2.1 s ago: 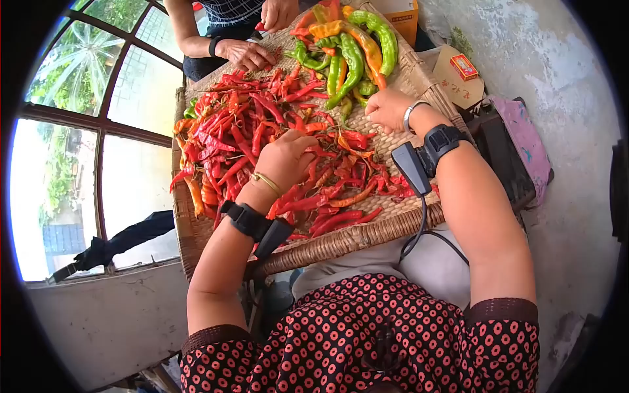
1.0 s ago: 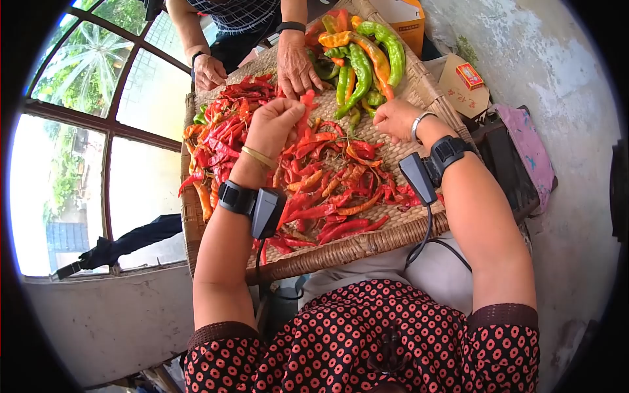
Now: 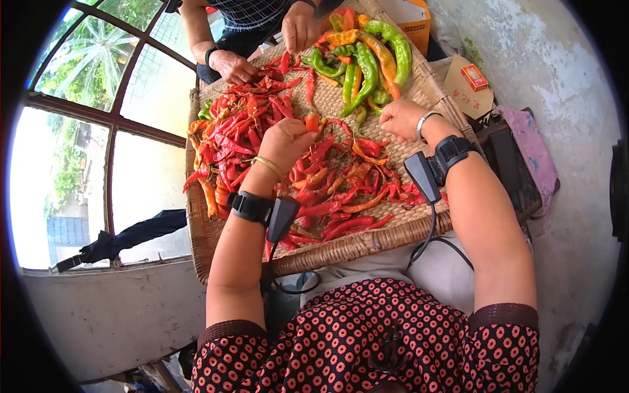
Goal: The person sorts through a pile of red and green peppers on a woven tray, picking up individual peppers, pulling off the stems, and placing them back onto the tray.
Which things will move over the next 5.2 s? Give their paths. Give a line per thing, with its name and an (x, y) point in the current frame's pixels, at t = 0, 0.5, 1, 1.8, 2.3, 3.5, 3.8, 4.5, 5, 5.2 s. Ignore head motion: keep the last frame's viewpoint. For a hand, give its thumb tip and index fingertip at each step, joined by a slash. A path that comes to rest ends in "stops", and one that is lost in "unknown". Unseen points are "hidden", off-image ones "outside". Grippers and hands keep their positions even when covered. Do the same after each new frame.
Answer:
curved red chili pepper: (313, 124) (326, 86) (326, 86) (326, 86) (326, 86) hidden hidden hidden hidden hidden
long red chili pepper: hidden hidden hidden hidden (302, 143) (272, 95) (317, 111) stops
curved orange-red chili pepper: hidden hidden hidden hidden hidden hidden hidden (323, 148) (307, 131) (274, 96)
left hand: (312, 137)/(308, 138) (323, 127)/(320, 119) (319, 146)/(318, 142) (258, 132)/(258, 107) (273, 166)/(286, 148) (249, 103)/(249, 94) (297, 138)/(284, 131) (321, 154)/(314, 151) (309, 138)/(310, 140) (254, 98)/(265, 97)
right hand: (386, 128)/(385, 127) (386, 128)/(384, 127) (386, 129)/(384, 127) (386, 129)/(385, 127) (387, 129)/(385, 128) (385, 130)/(385, 128) (385, 131)/(384, 127) (373, 126)/(373, 127) (351, 157)/(356, 145) (361, 161)/(366, 153)

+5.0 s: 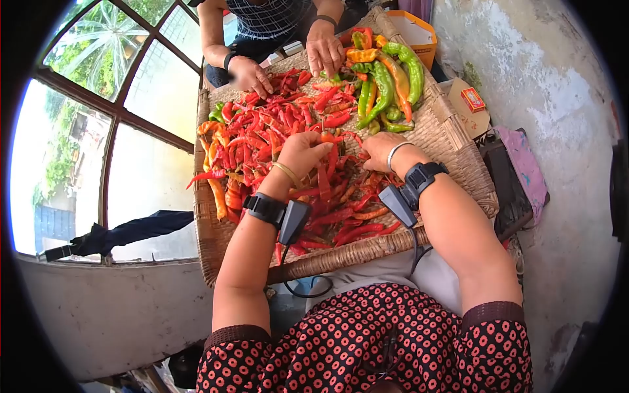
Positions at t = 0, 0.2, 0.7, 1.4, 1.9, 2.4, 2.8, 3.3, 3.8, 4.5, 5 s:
curved orange-red chili pepper: (329, 139) (303, 102) hidden hidden hidden hidden hidden hidden hidden hidden hidden
shriveled orange chili pepper: hidden hidden (340, 137) (347, 141) (329, 110) hidden hidden hidden hidden hidden hidden
small dark withered pepper: hidden hidden hidden hidden hidden (341, 131) (300, 93) (354, 105) (346, 136) hidden hidden
plump red chili pepper: hidden hidden hidden hidden hidden hidden hidden hidden (364, 160) (382, 137) (359, 146)
left hand: (331, 145)/(331, 147) (284, 100)/(292, 102) (333, 152)/(328, 144) (354, 147)/(356, 148) (322, 118)/(329, 123) (334, 149)/(334, 145) (297, 103)/(299, 100) (346, 114)/(349, 115) (348, 140)/(350, 136) (323, 107)/(313, 100) (351, 129)/(366, 141)
right hand: (366, 166)/(370, 156) (374, 171)/(378, 164) (358, 144)/(358, 146) (346, 134)/(347, 137) (357, 115)/(354, 112) (354, 130)/(354, 132) (357, 126)/(355, 128) (332, 159)/(332, 155) (354, 144)/(350, 147) (372, 113)/(365, 113) (363, 114)/(357, 113)

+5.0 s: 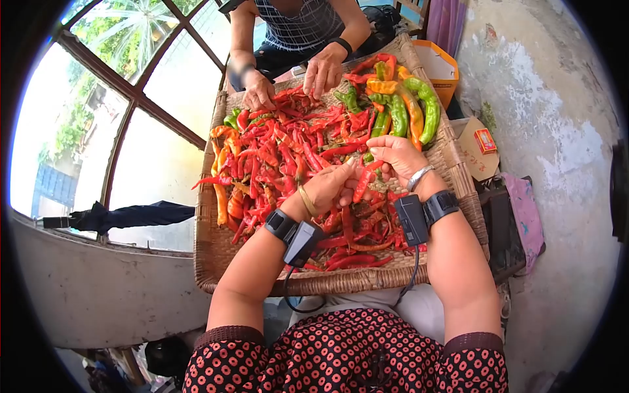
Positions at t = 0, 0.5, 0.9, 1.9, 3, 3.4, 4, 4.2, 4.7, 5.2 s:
plump red chili pepper: (363, 184) (343, 150) (344, 151) (344, 151) (344, 151) hidden hidden hidden hidden hidden
broad red chili pepper: hidden hidden hidden hidden hidden hidden (336, 171) (333, 172) (334, 143) (343, 147)
left hand: (359, 164)/(371, 177) (322, 149)/(326, 137) (325, 178)/(331, 175) (334, 154)/(339, 141) (345, 184)/(337, 168) (351, 216)/(347, 203) (336, 184)/(328, 168) (330, 184)/(323, 175) (321, 134)/(324, 137) (364, 186)/(366, 184)
right hand: (373, 149)/(367, 146) (376, 143)/(374, 145) (363, 161)/(361, 163) (369, 159)/(363, 154) (367, 151)/(365, 158) (364, 163)/(364, 170) (366, 199)/(363, 188) (369, 202)/(365, 192) (378, 199)/(380, 197) (364, 167)/(367, 174)

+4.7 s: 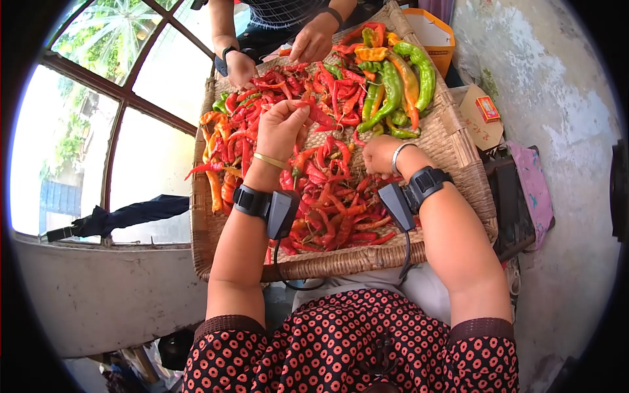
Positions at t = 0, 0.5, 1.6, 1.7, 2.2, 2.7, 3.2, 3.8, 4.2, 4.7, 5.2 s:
tapered red chili pepper: hidden hidden hidden hidden (320, 164) (328, 120) hidden hidden hidden hidden hidden
orange-red chili with green stem: hidden hidden (346, 154) (346, 154) (345, 159) (348, 154) (345, 128) (346, 134) (346, 134) hidden hidden
red chili pepper: hidden hidden hidden hidden hidden hidden hidden hidden hidden (339, 158) (338, 126)
left hand: (306, 107)/(309, 110) (357, 159)/(359, 158) (314, 158)/(308, 155) (313, 162)/(309, 156) (303, 170)/(300, 162) (306, 117)/(306, 105) (330, 145)/(333, 149) (325, 172)/(336, 161) (322, 175)/(324, 171) (338, 152)/(341, 137) (334, 133)/(336, 139)
right hand: (375, 173)/(377, 171) (355, 138)/(360, 146) (366, 185)/(369, 178) (366, 182)/(371, 176) (350, 144)/(350, 148) (354, 142)/(352, 147) (356, 134)/(361, 141) (358, 173)/(349, 159) (367, 180)/(361, 174) (357, 151)/(362, 155) (350, 127)/(353, 134)

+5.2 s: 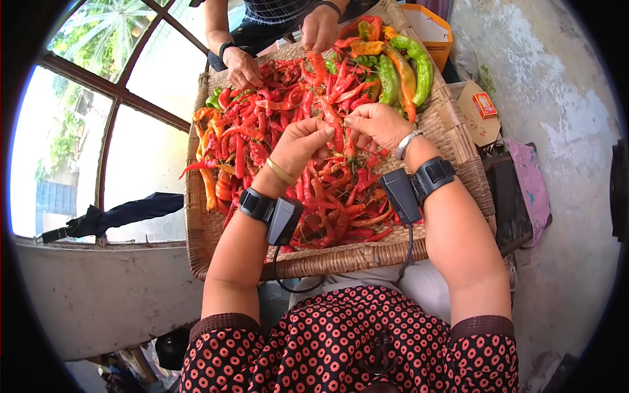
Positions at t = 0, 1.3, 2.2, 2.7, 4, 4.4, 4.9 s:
dark red chili pepper: hidden (337, 165) (297, 112) hidden hidden hidden hidden
long red chili pepper: hidden hidden (353, 178) (349, 165) hidden hidden hidden
thin red chili pepper: hidden hidden hidden hidden (329, 154) (304, 128) hidden
left hand: (329, 128)/(332, 134) (333, 165)/(335, 158) (290, 100)/(291, 92) (302, 123)/(304, 124) (348, 162)/(345, 167) (298, 114)/(300, 109) (306, 116)/(302, 111)
right hand: (346, 122)/(348, 129) (374, 178)/(373, 169) (352, 159)/(354, 160) (351, 137)/(351, 141) (348, 137)/(338, 134) (357, 115)/(354, 115) (349, 134)/(346, 133)

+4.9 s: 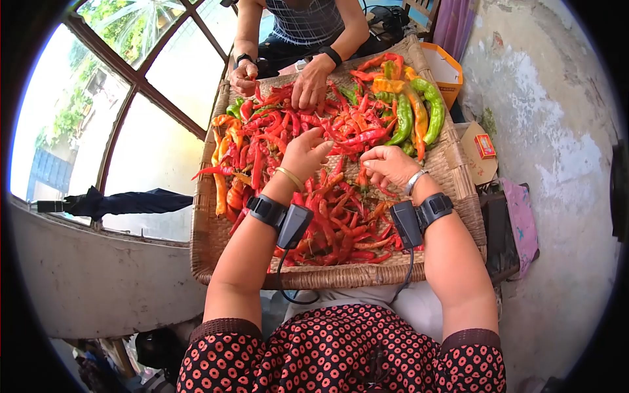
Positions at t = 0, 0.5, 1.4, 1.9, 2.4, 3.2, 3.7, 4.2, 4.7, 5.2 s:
short red chili pepper: hidden hidden hidden hidden (353, 157) (361, 168) (348, 144) hidden hidden hidden
left hand: (329, 141)/(325, 136) (332, 186)/(328, 181) (337, 184)/(327, 176) (331, 181)/(327, 177) (349, 170)/(346, 168) (354, 182)/(352, 184) (343, 154)/(346, 148) (314, 126)/(316, 117) (336, 180)/(337, 176) (344, 178)/(345, 173)
right hand: (366, 163)/(362, 161) (360, 174)/(357, 170) (364, 150)/(364, 158) (361, 161)/(361, 164) (356, 162)/(357, 168) (362, 148)/(364, 156) (360, 156)/(357, 159) (353, 169)/(350, 169) (360, 154)/(356, 149) (352, 173)/(349, 170)

